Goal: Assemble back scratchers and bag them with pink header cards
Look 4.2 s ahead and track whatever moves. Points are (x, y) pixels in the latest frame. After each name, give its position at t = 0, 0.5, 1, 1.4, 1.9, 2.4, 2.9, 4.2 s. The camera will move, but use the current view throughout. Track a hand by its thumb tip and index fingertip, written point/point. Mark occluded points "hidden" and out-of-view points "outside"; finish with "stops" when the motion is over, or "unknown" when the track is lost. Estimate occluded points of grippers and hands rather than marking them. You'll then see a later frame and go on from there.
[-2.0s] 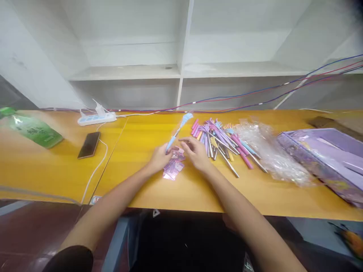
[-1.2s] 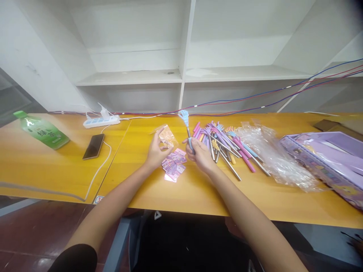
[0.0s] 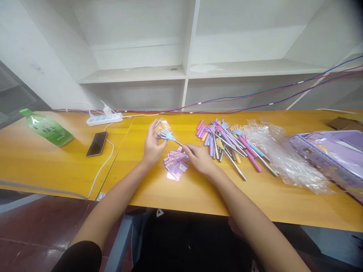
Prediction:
blue back scratcher: (178, 143) (181, 140) (177, 142) (173, 144) (164, 137) (170, 135) (173, 133) (174, 132)
clear plastic bag: (162, 130) (161, 129) (166, 129) (162, 130) (154, 131) (165, 129) (170, 128) (173, 127)
left hand: (170, 138)/(159, 119) (171, 138)/(159, 119) (176, 144)/(164, 122) (173, 140)/(159, 125) (160, 132)/(147, 123) (178, 147)/(170, 134) (180, 153)/(182, 139) (177, 147)/(183, 146)
right hand: (183, 147)/(182, 154) (186, 144)/(185, 151) (181, 146)/(178, 155) (178, 153)/(176, 156) (180, 151)/(180, 149) stops

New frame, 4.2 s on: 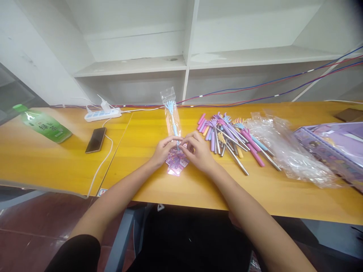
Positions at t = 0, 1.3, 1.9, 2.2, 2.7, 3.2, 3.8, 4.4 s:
blue back scratcher: (174, 126) (173, 127) (173, 126) (173, 127) (192, 149) (183, 160) (181, 170) (181, 171)
clear plastic bag: (173, 121) (169, 121) (171, 120) (170, 122) (194, 146) (184, 156) (182, 167) (181, 168)
left hand: (177, 142)/(183, 141) (185, 148)/(185, 134) (182, 147)/(185, 135) (177, 145)/(182, 134) (180, 164)/(193, 163) (180, 141)/(180, 133) (175, 137)/(174, 130) (175, 141)/(175, 131)
right hand: (181, 146)/(181, 146) (179, 145)/(187, 148) (183, 143)/(186, 148) (185, 141)/(185, 147) (197, 128)/(195, 134) (185, 139)/(182, 142) (178, 148)/(178, 153) (177, 149)/(177, 154)

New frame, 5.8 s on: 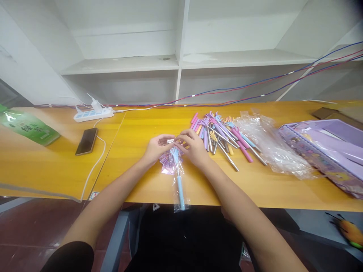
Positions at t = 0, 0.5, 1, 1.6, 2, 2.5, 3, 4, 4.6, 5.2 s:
pink header card: hidden hidden hidden hidden hidden (184, 132) (176, 140) (175, 144) stops
left hand: (176, 145)/(174, 138) (176, 145)/(174, 138) (171, 148)/(178, 143) (170, 147)/(173, 134) (170, 148)/(173, 134) (170, 142)/(176, 137) (168, 139)/(176, 137) (169, 140)/(177, 136) (174, 144)/(173, 129) (175, 145)/(176, 139)
right hand: (176, 143)/(175, 140) (179, 143)/(176, 144) (183, 134)/(186, 135) (177, 148)/(179, 144) (179, 149)/(180, 149) (185, 133)/(188, 130) (181, 138)/(177, 136) (185, 140)/(176, 141) (180, 138)/(179, 134) (181, 140)/(178, 143)

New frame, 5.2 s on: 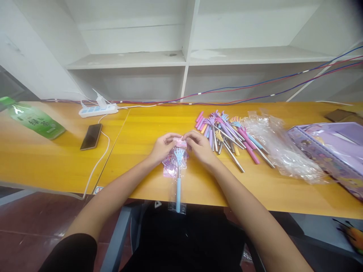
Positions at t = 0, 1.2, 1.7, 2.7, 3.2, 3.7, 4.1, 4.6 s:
blue back scratcher: (179, 178) (180, 178) (179, 176) (175, 163) (269, 139) hidden hidden hidden
clear plastic bag: (179, 177) (180, 176) (179, 175) (175, 159) (266, 133) (302, 140) (346, 148) (346, 148)
pink header card: (180, 142) (180, 141) (178, 140) (168, 129) (247, 109) hidden hidden hidden
left hand: (179, 143)/(181, 138) (182, 145)/(178, 138) (180, 143)/(175, 138) (166, 131)/(164, 129) (167, 135)/(167, 130) (170, 141)/(172, 136) (170, 142)/(173, 139) (173, 145)/(177, 143)
right hand: (186, 138)/(182, 141) (179, 142)/(188, 147) (179, 141)/(185, 147) (171, 158)/(176, 153) (279, 149)/(277, 145) unknown

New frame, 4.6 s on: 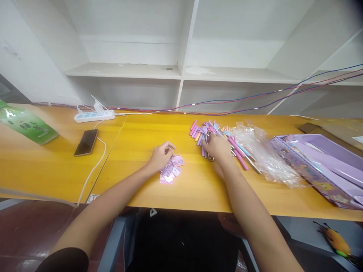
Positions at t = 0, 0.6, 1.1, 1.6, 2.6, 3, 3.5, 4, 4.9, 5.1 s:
metal scratcher shaft with purple claw: hidden hidden hidden (217, 131) (197, 138) (214, 134) (199, 135) (198, 135) stops
purple handle grip: hidden hidden hidden hidden (180, 148) (174, 143) (172, 141) (170, 140) stops
left hand: (170, 152)/(174, 150) (172, 155)/(177, 153) (172, 155)/(177, 154) (173, 155)/(177, 153) (180, 153)/(180, 155) (171, 144)/(172, 148) (167, 142)/(170, 142) (166, 141)/(168, 141) stops
right hand: (204, 139)/(210, 138) (209, 141)/(210, 139) (211, 144)/(210, 142) (210, 136)/(211, 141) (195, 135)/(191, 139) (218, 125)/(218, 134) (205, 129)/(205, 137) (205, 129)/(204, 137) (202, 132)/(206, 139) (204, 132)/(205, 135)

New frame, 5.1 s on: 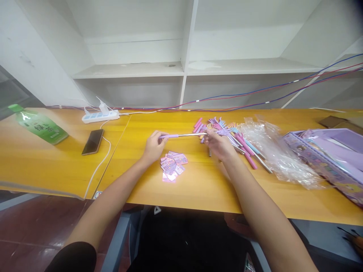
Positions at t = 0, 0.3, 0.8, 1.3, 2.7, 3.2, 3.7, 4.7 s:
metal scratcher shaft with purple claw: (199, 134) (198, 134) (194, 134) (192, 136) (189, 139) (192, 141) (190, 143) (186, 144)
purple handle grip: (170, 136) (170, 136) (166, 136) (164, 137) (162, 139) (169, 142) stops
left hand: (167, 137)/(169, 137) (167, 137)/(169, 137) (165, 137)/(166, 136) (161, 136)/(163, 135) (167, 137)/(167, 140) (170, 141)/(170, 143) (171, 142)/(172, 145) (173, 142)/(173, 144)
right hand: (207, 129)/(209, 133) (210, 127)/(210, 129) (206, 131)/(210, 130) (210, 129)/(212, 133) (208, 133)/(211, 141) (201, 136)/(204, 143) (198, 138)/(202, 146) (192, 140)/(196, 149)

